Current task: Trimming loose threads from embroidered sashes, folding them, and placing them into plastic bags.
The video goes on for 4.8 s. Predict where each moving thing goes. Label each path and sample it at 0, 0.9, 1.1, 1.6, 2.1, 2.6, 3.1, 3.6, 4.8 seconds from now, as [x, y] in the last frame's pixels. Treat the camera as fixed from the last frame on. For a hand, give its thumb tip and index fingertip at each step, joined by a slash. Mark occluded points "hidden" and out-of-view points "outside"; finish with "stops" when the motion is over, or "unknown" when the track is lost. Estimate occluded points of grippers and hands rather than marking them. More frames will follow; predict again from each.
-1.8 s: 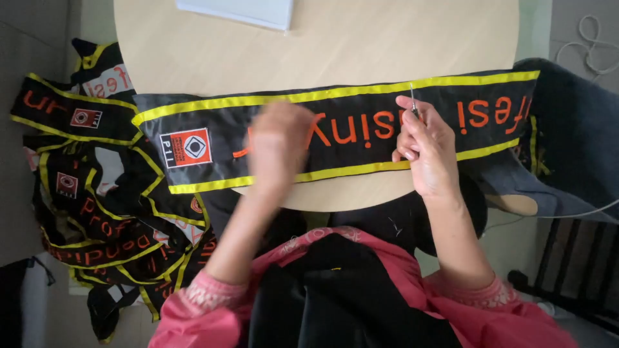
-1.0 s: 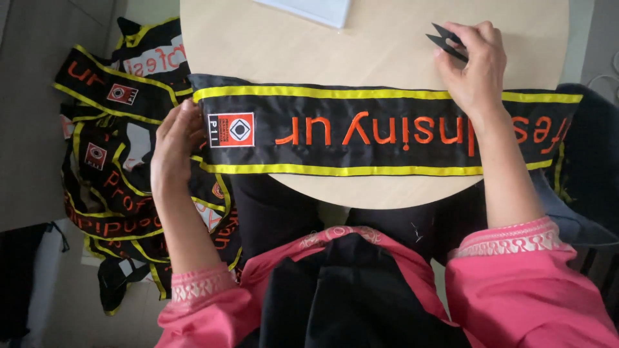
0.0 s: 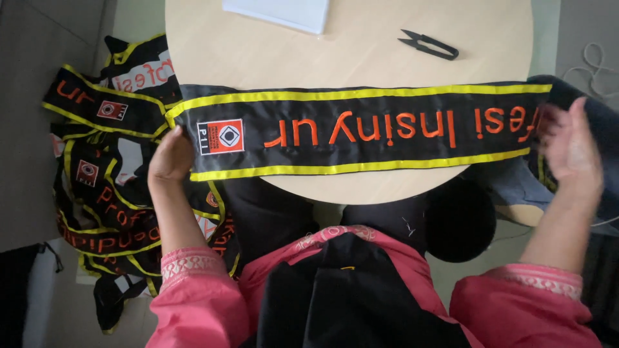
black embroidered sash with yellow trim: [358, 130] [337, 119] [329, 105] [328, 106] [406, 112] [426, 107] [427, 106] [432, 103] [424, 110]
left hand: [184, 128]/[195, 118] [82, 105]/[88, 109] [85, 106]/[90, 130] [94, 115]/[84, 109] [457, 48]/[450, 11] [372, 76]/[372, 60] [371, 77]/[361, 66] [372, 80]/[359, 77] [354, 101]/[346, 109]
right hand: [583, 102]/[540, 105] [575, 82]/[569, 89] [557, 54]/[560, 68] [536, 59]/[562, 56] [412, 125]/[376, 128] [501, 87]/[519, 80] [524, 76]/[560, 65] [544, 67]/[544, 83] [521, 73]/[533, 76]

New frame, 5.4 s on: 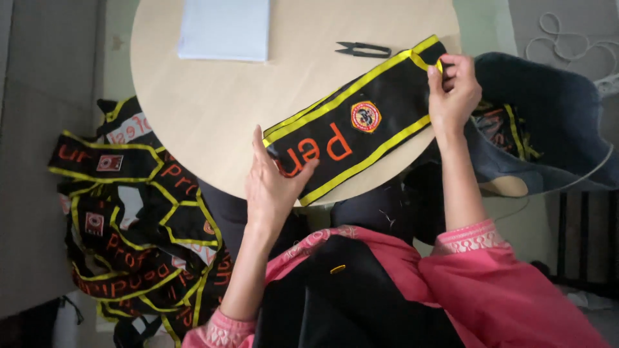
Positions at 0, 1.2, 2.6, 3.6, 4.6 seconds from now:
black embroidered sash with yellow trim: [356, 121] [399, 88] [346, 130] [322, 135] [330, 131]
left hand: [315, 162]/[254, 129] [374, 118]/[329, 109] [323, 126]/[321, 115] [293, 122]/[287, 126] [318, 105]/[305, 82]
right hand: [433, 67]/[442, 62] [376, 103]/[386, 98] [347, 145]/[359, 57] [356, 129]/[362, 105] [337, 126]/[336, 99]

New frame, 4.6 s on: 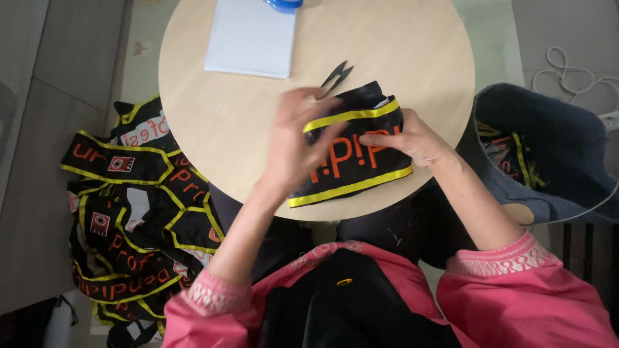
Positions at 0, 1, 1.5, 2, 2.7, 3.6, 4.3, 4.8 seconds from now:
black embroidered sash with yellow trim: [350, 150] [343, 154] [362, 118] [336, 118] [288, 143] [298, 140] [294, 135] [295, 142]
left hand: [342, 125]/[332, 102] [377, 109]/[368, 111] [354, 148]/[341, 103] [390, 166]/[376, 108] [220, 160]/[179, 147] [362, 173]/[353, 160] [346, 133]/[351, 125] [350, 138]/[350, 114]
right hand: [357, 146]/[357, 119] [355, 145]/[360, 124] [361, 116]/[376, 101] [388, 105]/[373, 120] [358, 101]/[351, 80] [369, 131]/[377, 125] [369, 127]/[373, 123] [369, 111]/[371, 101]

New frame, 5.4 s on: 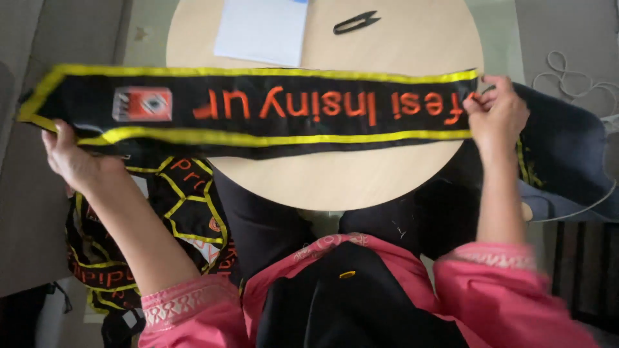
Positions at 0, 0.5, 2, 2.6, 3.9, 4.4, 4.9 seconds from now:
black embroidered sash with yellow trim: [271, 106] [280, 118] [324, 109] [384, 117] [428, 107] [417, 118] [410, 160]
left hand: [65, 120]/[53, 117] [97, 139]/[93, 145] [368, 102]/[379, 74] [342, 133]/[334, 107] [397, 134]/[358, 115] [403, 122]/[392, 126] [371, 170]/[389, 158]
right hand: [466, 103]/[480, 84] [294, 156]/[294, 145] [409, 101]/[375, 79] [441, 90]/[452, 98] [423, 109]/[402, 111] [404, 134]/[393, 150] [382, 183]/[371, 127]

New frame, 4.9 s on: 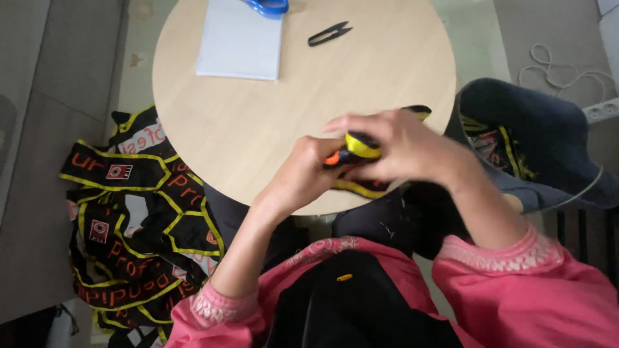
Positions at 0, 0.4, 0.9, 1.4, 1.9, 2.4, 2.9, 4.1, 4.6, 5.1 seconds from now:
black embroidered sash with yellow trim: [372, 159] [340, 145] [332, 112] [335, 105] [331, 104] [330, 104] [348, 84] [248, 42] [240, 36] [233, 26]
stack of clear plastic bags: [240, 39] [240, 39] [240, 39] [240, 39] [243, 38] [244, 37] [249, 45] [248, 81] [243, 74] [239, 87]
single clear plastic bag: hidden hidden hidden hidden hidden hidden hidden [250, 100] [257, 114] [242, 113]
left hand: [339, 172]/[355, 160] [324, 138]/[316, 138] [297, 97]/[290, 85] [243, 78]/[248, 75] [250, 73]/[245, 75] [245, 82]/[251, 72] [253, 81]/[261, 79] [260, 128]/[267, 130] [270, 155]/[274, 150] [249, 142]/[244, 114]
right hand: [349, 183]/[330, 131] [364, 126]/[352, 123] [356, 114]/[360, 110] [357, 112]/[362, 103] [348, 114]/[354, 107] [348, 116]/[353, 109] [363, 97]/[375, 96] [278, 43]/[271, 23] [269, 36]/[261, 12] [260, 24]/[258, 6]

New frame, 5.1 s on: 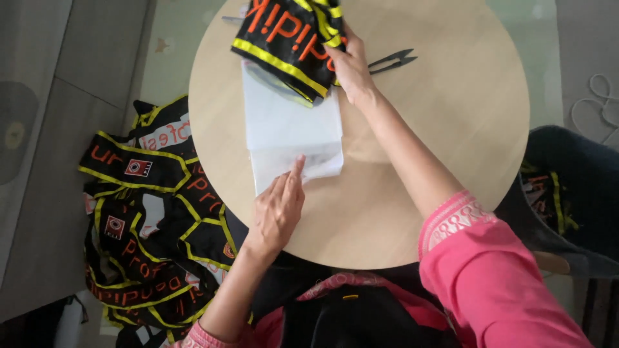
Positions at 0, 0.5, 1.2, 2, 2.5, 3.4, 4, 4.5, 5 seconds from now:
black embroidered sash with yellow trim: [290, 43] [280, 52] [282, 47] [364, 61] [490, 167] [510, 192] [539, 208] [522, 214] [489, 215]
single clear plastic bag: [295, 155] [291, 140] [293, 147] [331, 207] [341, 191] [357, 186] [363, 167] [362, 170] [363, 184]
left hand: [295, 183]/[300, 162] [291, 170]/[300, 169] [302, 172]/[315, 156] [326, 260]/[351, 225] [329, 222]/[355, 197] [414, 210]/[402, 181] [414, 194]/[416, 170] [439, 220]/[417, 191] [416, 193]/[416, 182]
right hand: [322, 44]/[322, 22] [310, 59]/[311, 40] [310, 44]/[309, 32] [395, 60]/[393, 48] [506, 180]/[510, 175] [537, 233]/[539, 201] [561, 248]/[574, 229] [545, 244]/[560, 235] [519, 244]/[532, 235]

